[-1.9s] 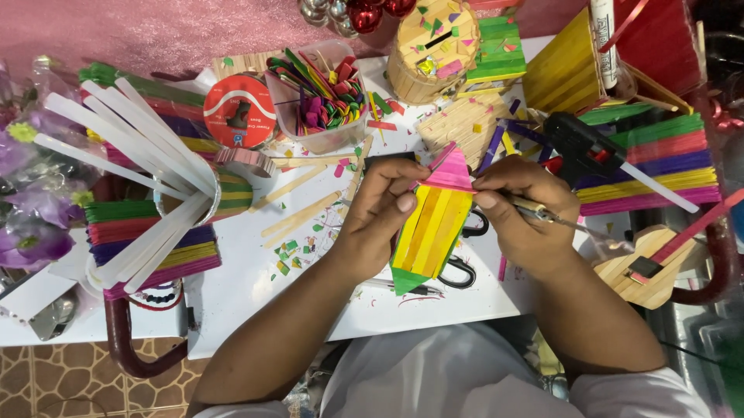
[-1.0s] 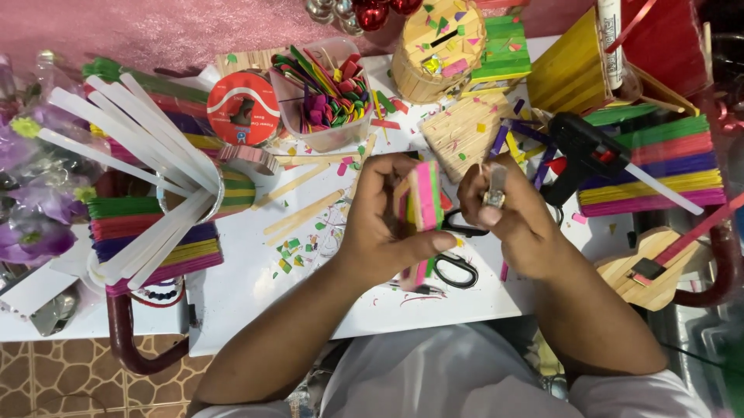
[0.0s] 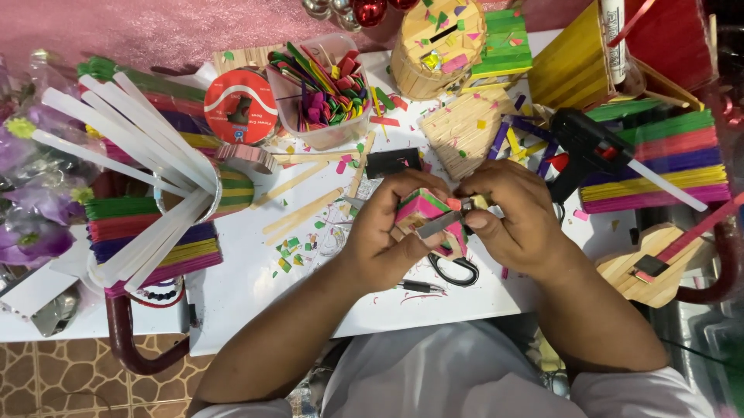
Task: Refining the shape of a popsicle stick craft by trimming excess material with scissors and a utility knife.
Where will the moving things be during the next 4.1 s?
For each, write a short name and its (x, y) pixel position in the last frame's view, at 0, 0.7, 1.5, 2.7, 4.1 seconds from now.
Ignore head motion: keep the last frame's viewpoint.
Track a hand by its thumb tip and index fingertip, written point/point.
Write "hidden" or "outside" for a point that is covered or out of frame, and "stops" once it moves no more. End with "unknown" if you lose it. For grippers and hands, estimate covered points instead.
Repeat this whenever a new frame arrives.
colorful popsicle stick boat: (431, 221) (437, 236) (435, 237) (435, 232) (402, 196)
utility knife: (465, 211) (466, 213) (467, 229) (497, 201) (490, 164)
left hand: (440, 235)/(437, 195) (419, 218)/(430, 198) (436, 255)/(427, 225) (448, 252)/(443, 221) (373, 190)/(397, 145)
right hand: (470, 217)/(461, 189) (475, 218)/(468, 202) (475, 237)/(472, 212) (498, 217)/(466, 185) (491, 167)/(473, 150)

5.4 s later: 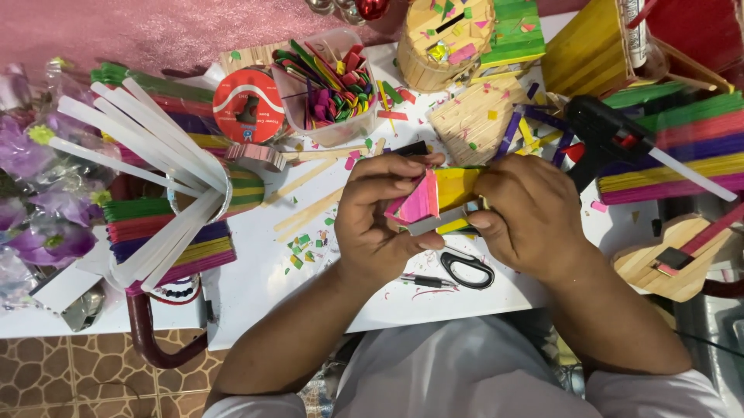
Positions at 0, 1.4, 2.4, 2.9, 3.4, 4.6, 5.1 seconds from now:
colorful popsicle stick boat: (432, 197) (445, 209) (455, 252) (438, 253) (425, 244) (434, 224) (444, 239)
utility knife: (467, 210) (478, 200) (540, 178) (534, 184) (501, 202) (477, 214) (476, 234)
left hand: (443, 243)/(405, 190) (448, 258)/(414, 201) (416, 177)/(444, 169) (405, 168)/(445, 164) (411, 188)/(416, 170) (455, 250)/(441, 207) (457, 264)/(446, 225)
right hand: (476, 223)/(473, 192) (494, 209)/(493, 188) (481, 181)/(479, 172) (477, 191)/(475, 179) (453, 216)/(447, 188) (485, 216)/(476, 202) (483, 242)/(486, 217)

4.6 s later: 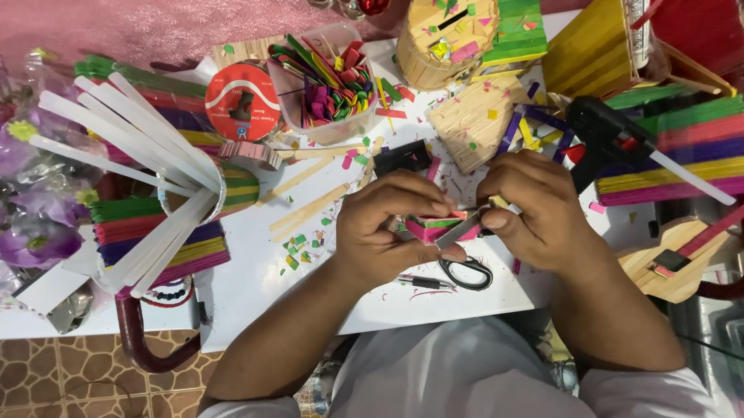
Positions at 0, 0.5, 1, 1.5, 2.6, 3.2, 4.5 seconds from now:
colorful popsicle stick boat: (437, 228) (447, 243) (451, 245) (447, 239) (457, 255) (452, 237) (447, 224)
utility knife: (479, 216) (478, 236) (479, 236) (474, 238) (486, 226) (473, 239) (523, 227)
left hand: (458, 255)/(444, 210) (461, 269)/(450, 230) (459, 270)/(452, 228) (445, 267)/(434, 218) (450, 286)/(434, 229) (449, 262)/(440, 213) (447, 238)/(434, 189)
right hand: (488, 219)/(477, 203) (486, 246)/(488, 219) (487, 244)/(490, 218) (483, 243)/(482, 223) (502, 234)/(498, 213) (480, 244)/(487, 224) (473, 228)/(466, 204)

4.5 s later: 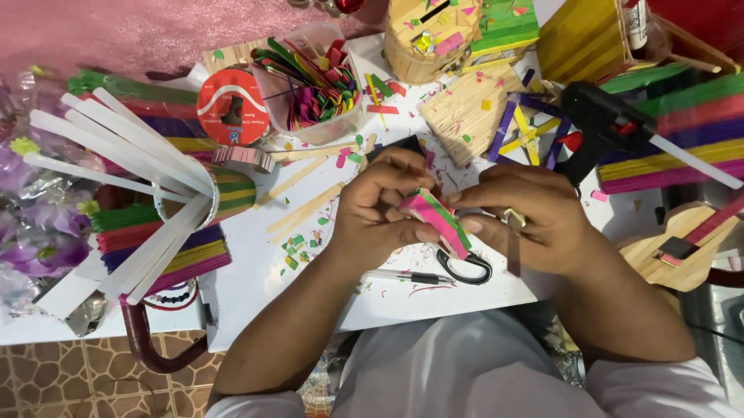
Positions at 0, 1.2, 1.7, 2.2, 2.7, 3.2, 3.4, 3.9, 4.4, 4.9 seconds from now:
colorful popsicle stick boat: (436, 221) (421, 236) (442, 215) (432, 196) (430, 203) (432, 207) (430, 209) stops
utility knife: (513, 221) (462, 201) (503, 200) (467, 207) (469, 214) (468, 217) (467, 218) stops
left hand: (436, 235)/(420, 186) (358, 161)/(379, 154) (418, 175)/(404, 124) (420, 206)/(424, 171) (430, 218)/(429, 180) (439, 217)/(432, 188) (438, 220)/(431, 190) (441, 225)/(433, 200) (441, 230)/(422, 205) (441, 236)/(423, 204)
right hand: (462, 224)/(455, 200) (428, 219)/(430, 181) (456, 197)/(463, 168) (473, 217)/(466, 184) (475, 227)/(477, 192) (473, 233)/(480, 199) (472, 231)/(479, 200) (470, 236)/(479, 202) (469, 245)/(489, 205) (466, 238)/(489, 212)

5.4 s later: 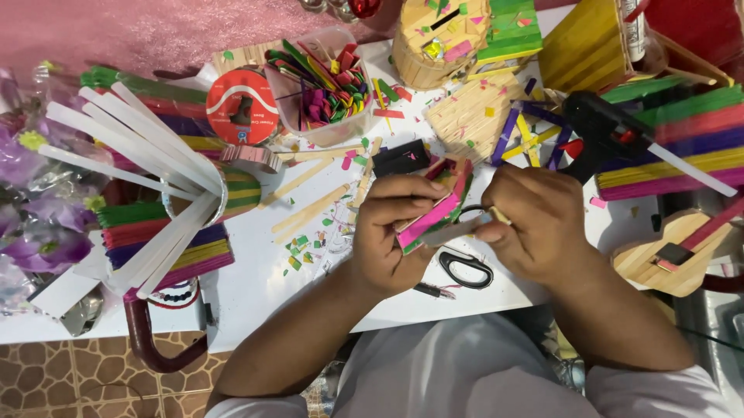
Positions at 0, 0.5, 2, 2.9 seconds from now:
colorful popsicle stick boat: (436, 210) (439, 212) (428, 165) (448, 224)
utility knife: (474, 223) (469, 224) (532, 199) (527, 215)
left hand: (440, 239)/(426, 208) (456, 232)/(433, 208) (461, 221)/(470, 221) (468, 244)/(466, 211)
right hand: (484, 237)/(486, 215) (471, 236)/(485, 220) (476, 196)/(478, 189) (477, 188)/(454, 186)

